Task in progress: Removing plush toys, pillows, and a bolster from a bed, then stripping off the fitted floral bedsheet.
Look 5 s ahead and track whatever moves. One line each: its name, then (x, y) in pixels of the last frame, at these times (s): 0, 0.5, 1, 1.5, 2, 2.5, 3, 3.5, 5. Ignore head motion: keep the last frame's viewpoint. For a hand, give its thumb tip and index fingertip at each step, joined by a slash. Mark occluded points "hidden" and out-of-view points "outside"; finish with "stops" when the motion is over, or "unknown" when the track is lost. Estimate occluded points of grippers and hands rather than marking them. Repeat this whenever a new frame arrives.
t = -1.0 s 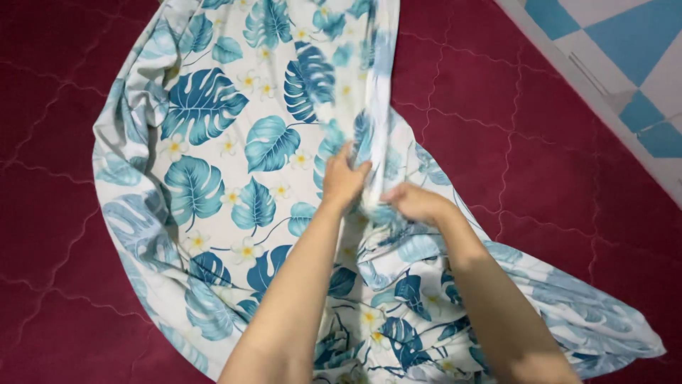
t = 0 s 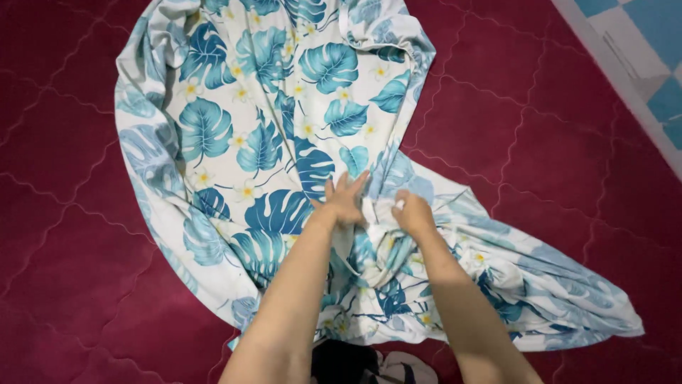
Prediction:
white and blue floral fitted bedsheet: (314, 187) (312, 174) (256, 153) (266, 153) (281, 131) (95, 123) (117, 153) (128, 145) (175, 108)
left hand: (365, 225)/(366, 175) (351, 146)/(341, 124) (242, 171)/(195, 133) (213, 164)/(153, 140) (275, 165)/(279, 159) (110, 132)/(8, 97) (144, 285)/(108, 238) (117, 246)/(105, 241) (161, 119)/(128, 80)
right hand: (394, 216)/(396, 206) (390, 154)/(407, 132) (302, 198)/(337, 177) (319, 143)/(375, 134) (259, 141)/(274, 123) (92, 102)/(96, 86) (117, 156)/(128, 113) (118, 155)/(134, 113) (184, 125)/(185, 86)

